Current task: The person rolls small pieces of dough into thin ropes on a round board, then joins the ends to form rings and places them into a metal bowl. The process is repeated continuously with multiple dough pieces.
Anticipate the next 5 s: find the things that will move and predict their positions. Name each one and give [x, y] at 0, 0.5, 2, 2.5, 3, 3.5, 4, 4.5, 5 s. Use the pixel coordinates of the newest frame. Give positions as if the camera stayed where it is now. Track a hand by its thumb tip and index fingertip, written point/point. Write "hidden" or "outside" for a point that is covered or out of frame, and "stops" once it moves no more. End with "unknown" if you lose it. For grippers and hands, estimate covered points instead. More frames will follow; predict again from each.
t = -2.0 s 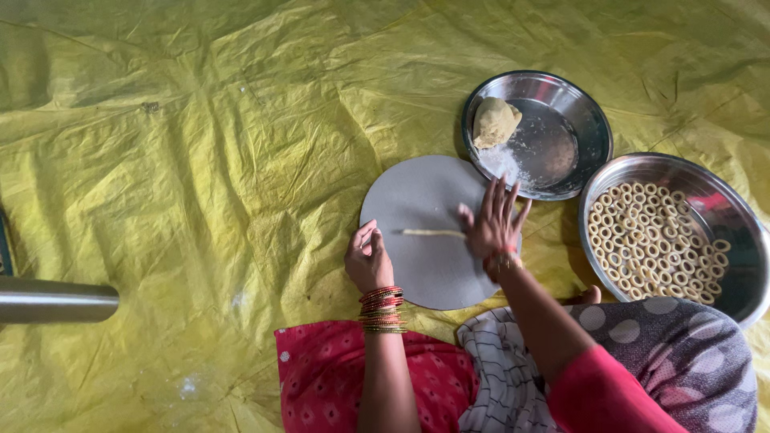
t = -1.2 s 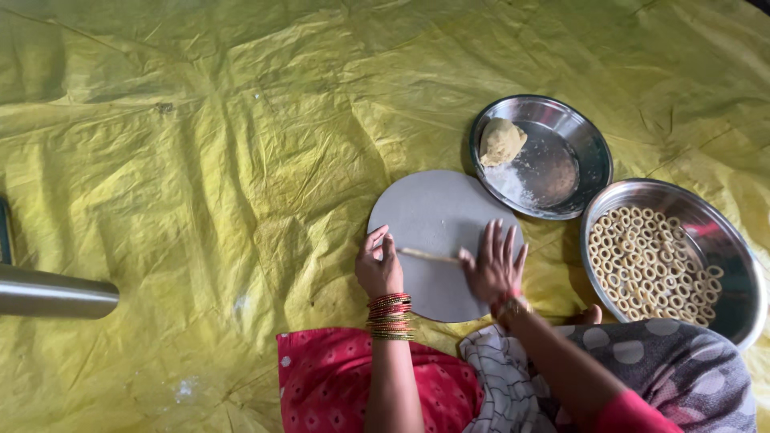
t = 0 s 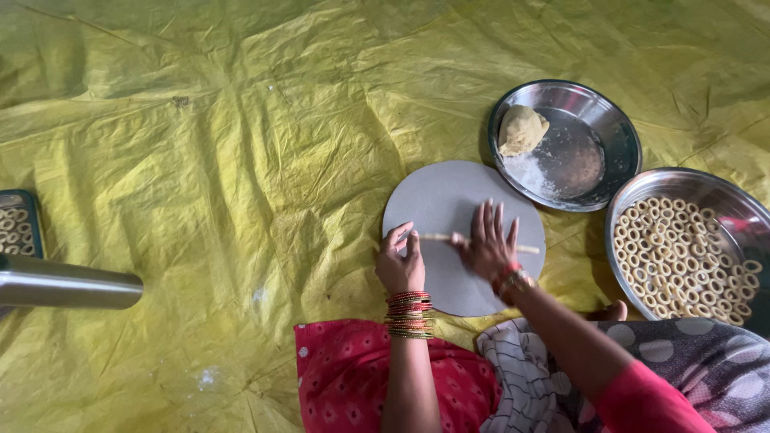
long thin dough rope: [475, 243] [465, 268] [452, 232] [457, 260] [454, 269] [457, 285] [459, 281] [475, 258] [482, 271]
left hand: [412, 232]/[408, 224] [325, 247]/[312, 232] [255, 270]/[255, 258] [278, 256]/[281, 248] [324, 230]/[319, 223] [408, 285]/[406, 267] [457, 284]/[456, 276] [444, 273]/[444, 265] [472, 278]/[469, 266]
right hand: [450, 235]/[481, 203] [439, 292]/[471, 252] [383, 196]/[415, 164] [385, 256]/[406, 216] [379, 283]/[408, 237] [480, 288]/[480, 264] [470, 305]/[465, 273] [486, 264]/[477, 261] [484, 280]/[477, 268]

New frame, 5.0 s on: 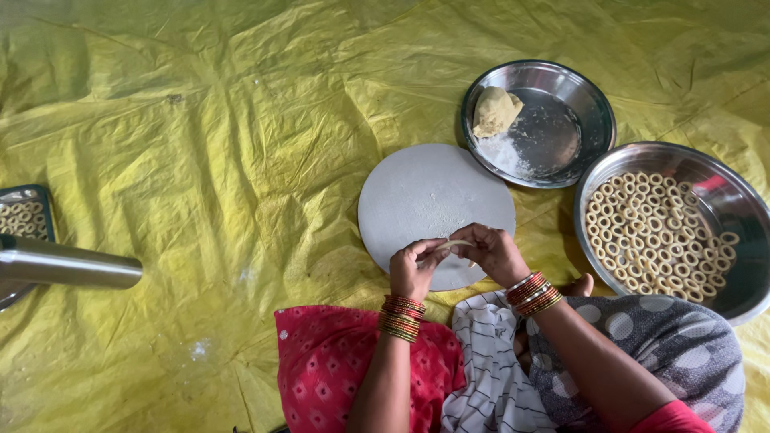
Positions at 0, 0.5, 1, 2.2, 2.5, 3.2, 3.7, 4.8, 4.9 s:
long thin dough rope: [455, 243] [497, 228] [435, 231] [441, 229] [413, 202] [437, 241] [424, 210] [434, 249] [432, 250]
short dough rope piece: hidden [410, 250] [414, 244] [476, 172] stops
left hand: [446, 250]/[444, 239] [402, 229]/[404, 228] [401, 228]/[406, 219] [325, 221]/[320, 212] [310, 215]/[308, 206] [311, 213]/[311, 204] [320, 214]/[324, 206] [329, 208]/[334, 202] [331, 206]/[336, 201]
right hand: [456, 251]/[451, 240] [490, 220]/[483, 209] [443, 251]/[439, 223] [435, 254]/[444, 203] [388, 189]/[404, 147] [426, 287]/[425, 230] [384, 210]/[403, 167] [381, 287]/[390, 232] [381, 290]/[389, 237]

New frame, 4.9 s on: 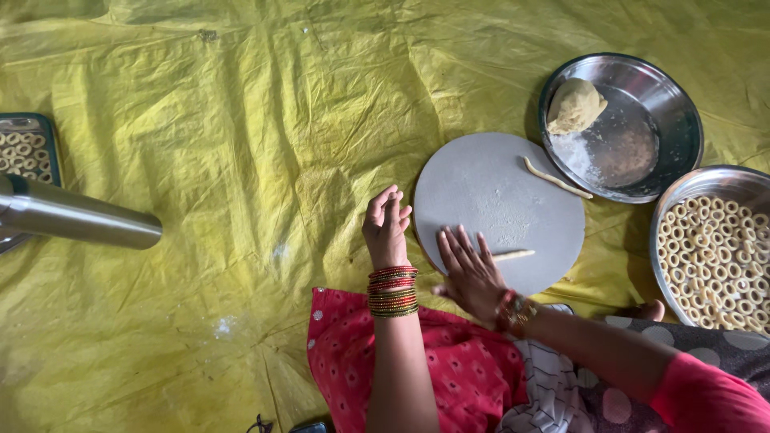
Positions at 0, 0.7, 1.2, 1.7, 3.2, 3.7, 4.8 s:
long thin dough rope: [493, 257] [493, 258] [485, 244] [482, 219] [483, 237] [485, 240] [516, 246]
left hand: [393, 194]/[394, 188] [390, 194]/[393, 187] [384, 194]/[387, 188] [384, 194]/[388, 188] [393, 199]/[398, 196] [401, 198]/[406, 196] [408, 200]/[411, 197]
right hand: [431, 292]/[444, 235] [424, 292]/[439, 233] [413, 244]/[436, 193] [413, 194]/[437, 152] [463, 210]/[487, 162] [468, 211]/[499, 164] [548, 265]/[551, 227]

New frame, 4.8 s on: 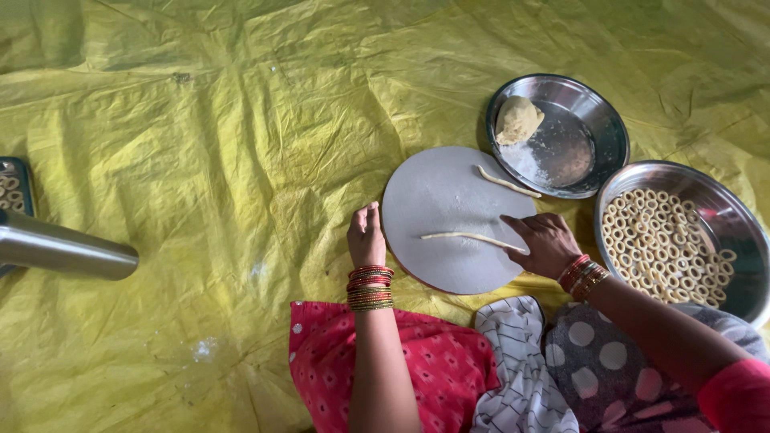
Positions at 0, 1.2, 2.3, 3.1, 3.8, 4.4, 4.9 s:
long thin dough rope: [475, 237] [477, 224] [469, 231] [470, 224] [464, 236] [465, 226] [466, 205]
left hand: [372, 205]/[375, 204] [369, 210]/[370, 207] [387, 266]/[398, 252] [391, 262]/[402, 249] stops
right hand: [505, 250]/[504, 216] [427, 210]/[455, 167] [436, 238]/[469, 204] [418, 245]/[439, 206] [420, 263]/[431, 219] [400, 250]/[423, 206] [387, 223]/[408, 183]

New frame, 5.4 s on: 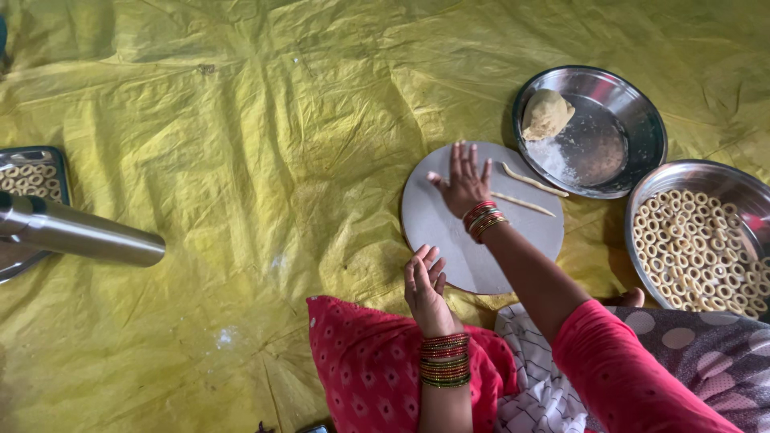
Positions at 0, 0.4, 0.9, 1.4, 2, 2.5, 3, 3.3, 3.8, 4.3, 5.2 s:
long thin dough rope: [496, 195] [486, 228] [488, 230] [485, 239] [479, 244] [477, 252] [482, 244] [490, 224] [494, 226] [492, 227] [496, 217]
left hand: [412, 257]/[424, 246] [414, 258]/[426, 246] [412, 259]/[415, 247] [416, 260]/[407, 251] [425, 258]/[410, 253] [429, 256]/[421, 254] [432, 250]/[425, 248] [437, 253]/[428, 248] stops
right hand: [428, 174]/[456, 143] [437, 281]/[449, 238] [443, 240]/[476, 206] [448, 263]/[475, 223] [471, 286]/[505, 245] [470, 292]/[504, 253] [474, 285]/[511, 251] [500, 238]/[537, 210] [499, 253]/[540, 230] [500, 257]/[540, 234] [589, 193]/[613, 186]

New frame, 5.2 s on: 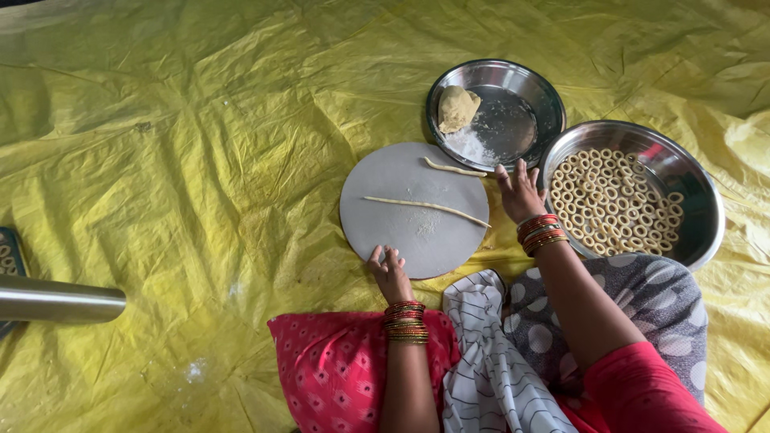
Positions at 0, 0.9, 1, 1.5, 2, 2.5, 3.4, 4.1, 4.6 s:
long thin dough rope: [428, 206] [425, 217] [421, 232] [426, 200] [421, 229] [413, 249] [418, 211] [425, 206] [421, 219]
left hand: [384, 248]/[379, 246] [374, 250]/[365, 250] [373, 249]/[362, 250] [374, 250]/[367, 249] [358, 260]/[351, 257] [352, 261]/[350, 257] [351, 261]/[347, 261] [353, 259]/[349, 259] [350, 265]/[346, 262]
right hand: [497, 167]/[521, 157] [396, 203]/[419, 167] [386, 232]/[405, 190] [392, 195]/[418, 161] [381, 196]/[401, 159] [356, 246]/[369, 203] [350, 173]/[371, 135] [351, 167]/[375, 134] [337, 237]/[346, 195]

